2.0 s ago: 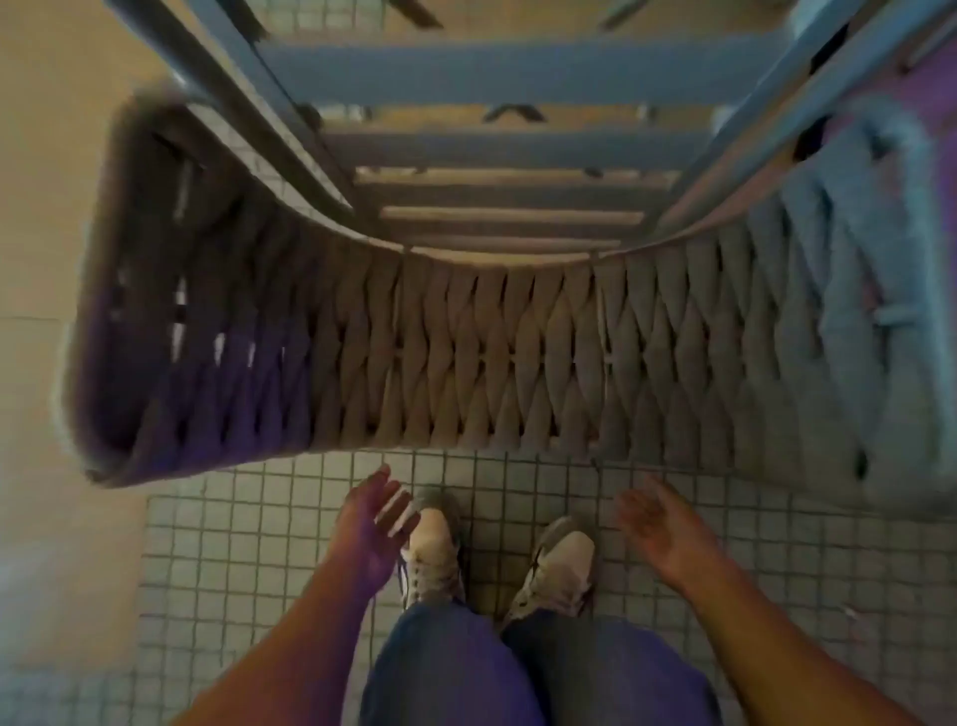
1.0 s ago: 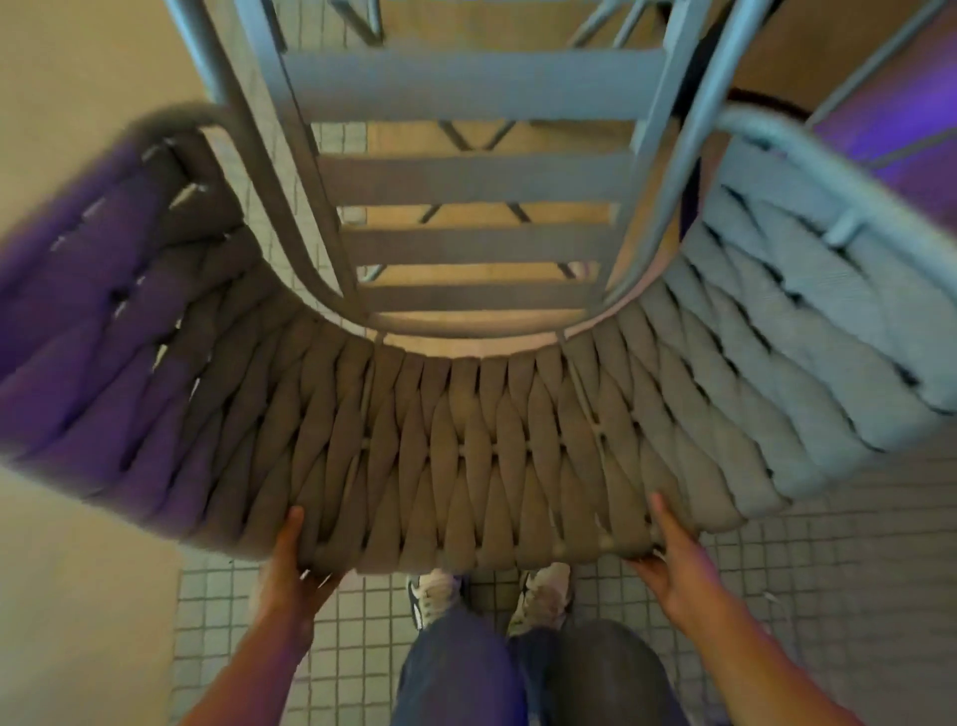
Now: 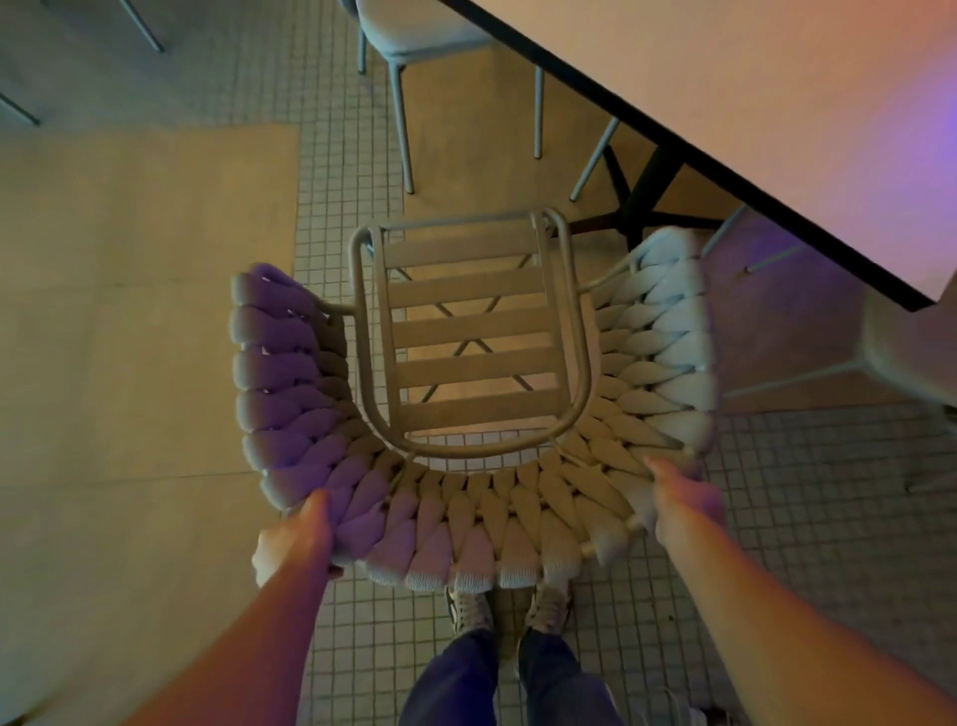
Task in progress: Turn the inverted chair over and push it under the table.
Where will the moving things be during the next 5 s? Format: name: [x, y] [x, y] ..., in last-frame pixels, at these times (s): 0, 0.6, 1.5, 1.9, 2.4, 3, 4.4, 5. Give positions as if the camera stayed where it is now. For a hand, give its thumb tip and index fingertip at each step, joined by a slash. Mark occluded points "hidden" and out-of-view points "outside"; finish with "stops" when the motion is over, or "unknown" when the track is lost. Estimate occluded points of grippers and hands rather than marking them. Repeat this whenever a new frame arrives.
woven chair with bare slatted seat: [473, 367] [469, 375] [512, 327] [520, 317] [518, 307] [509, 312] [522, 311] [522, 311]
left hand: [315, 494]/[331, 517] [285, 403]/[227, 399] [348, 248]/[337, 197] [363, 211]/[360, 163] [380, 183]/[385, 134] [386, 162]/[398, 111] [446, 224]/[448, 180] [747, 417]/[754, 381]
right hand: [650, 449]/[666, 482] [668, 392]/[730, 360] [700, 384]/[755, 339] [688, 393]/[748, 358] [659, 409]/[729, 383] [651, 413]/[717, 390] [648, 405]/[702, 406] outside

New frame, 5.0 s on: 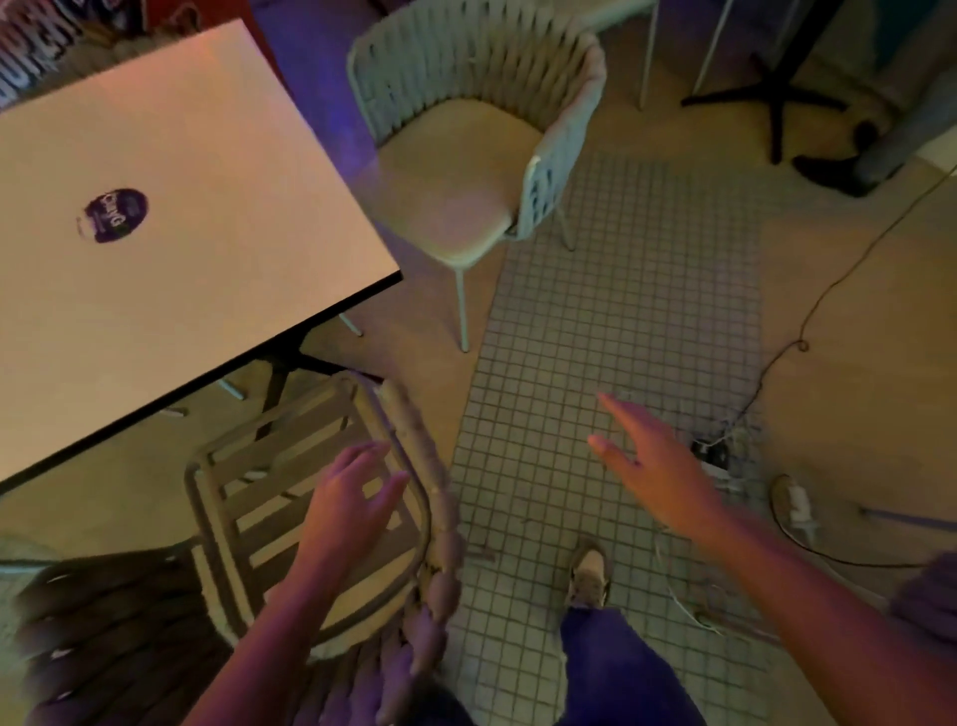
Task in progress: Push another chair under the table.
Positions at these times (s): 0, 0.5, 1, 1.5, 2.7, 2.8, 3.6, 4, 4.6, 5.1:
woven chair with seat cushion: [467, 165] [467, 165] [467, 165] [467, 165] [467, 165] [478, 145] [474, 150] [459, 158] [441, 143] [438, 130]
left hand: [406, 471]/[390, 442] [585, 313]/[563, 293] [596, 88]/[575, 83] [606, 20]/[582, 28] [558, 89]/[558, 110] [560, 98]/[568, 119] [558, 147]/[557, 171] [523, 174]/[513, 203] [505, 170]/[493, 198] [506, 166]/[494, 192]
right hand: [592, 433]/[596, 386] [759, 261]/[754, 235] [738, 32]/[731, 25] outside [417, 6]/[384, 6] [412, 16]/[377, 18] [424, 32]/[386, 24] [422, 44]/[385, 36] [408, 43]/[368, 31] [406, 42]/[366, 30]

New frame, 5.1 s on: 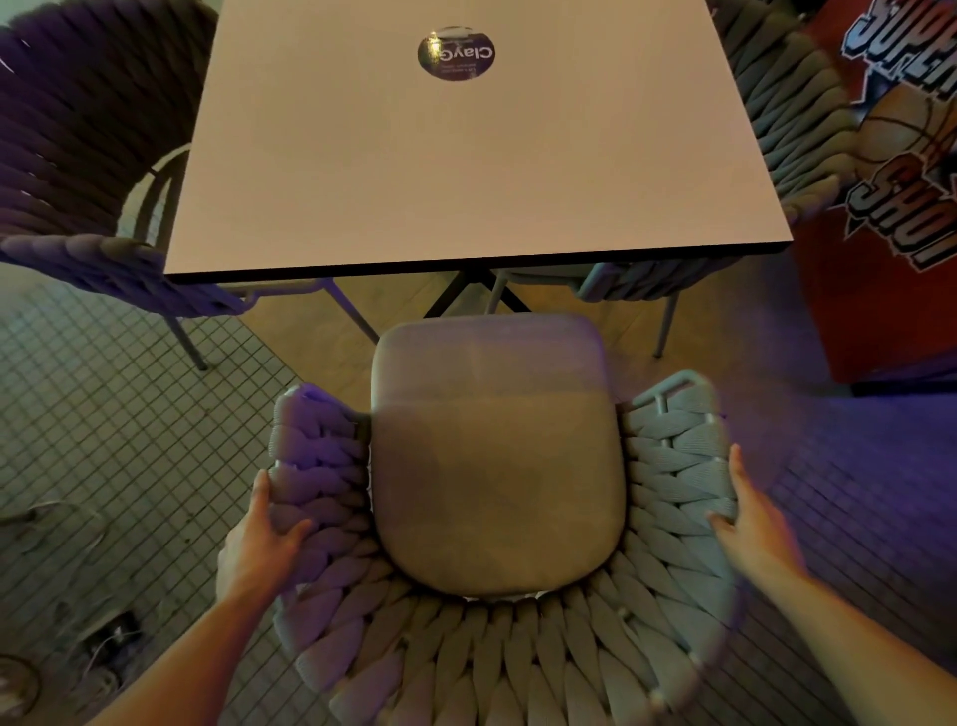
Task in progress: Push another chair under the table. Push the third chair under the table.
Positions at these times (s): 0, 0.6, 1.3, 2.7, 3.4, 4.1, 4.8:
woven chair with seat cushion: [498, 479] [499, 483] [500, 488] [45, 298] hidden hidden hidden
left hand: [314, 521]/[264, 468] [314, 521]/[266, 468] [312, 522]/[263, 472] outside outside outside outside
right hand: [703, 511]/[737, 443] [707, 512]/[737, 444] [708, 517]/[737, 453] outside outside outside outside

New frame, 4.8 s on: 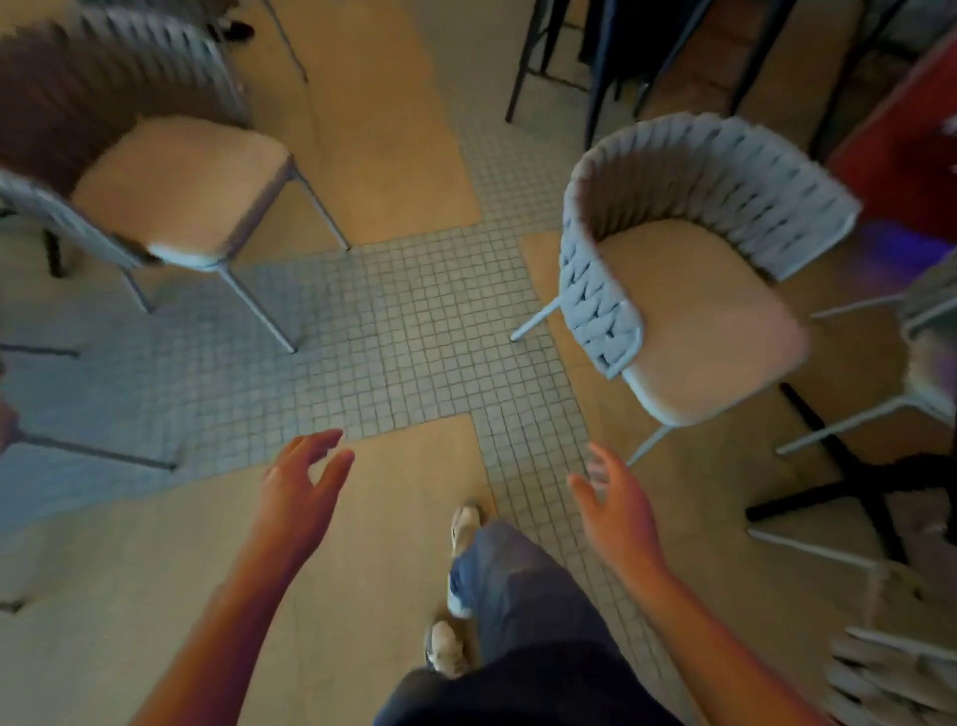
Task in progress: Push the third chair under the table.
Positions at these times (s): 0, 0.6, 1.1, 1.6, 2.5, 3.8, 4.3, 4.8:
woven chair with seat cushion: [691, 299] [691, 299] [691, 299] [666, 285] [660, 293] [731, 338] stops
left hand: [348, 455]/[343, 437] [503, 111]/[504, 113] [682, 81]/[674, 95] [767, 127]/[794, 130] [797, 173]/[814, 173] [831, 190]/[840, 185] [839, 191]/[847, 187] [831, 191]/[837, 186]
right hand: [571, 474]/[585, 442] [611, 230]/[635, 232] [621, 242]/[646, 261] [619, 245]/[640, 263] [603, 251]/[628, 282] [748, 369]/[812, 394] [748, 371]/[815, 395] [741, 366]/[812, 392]

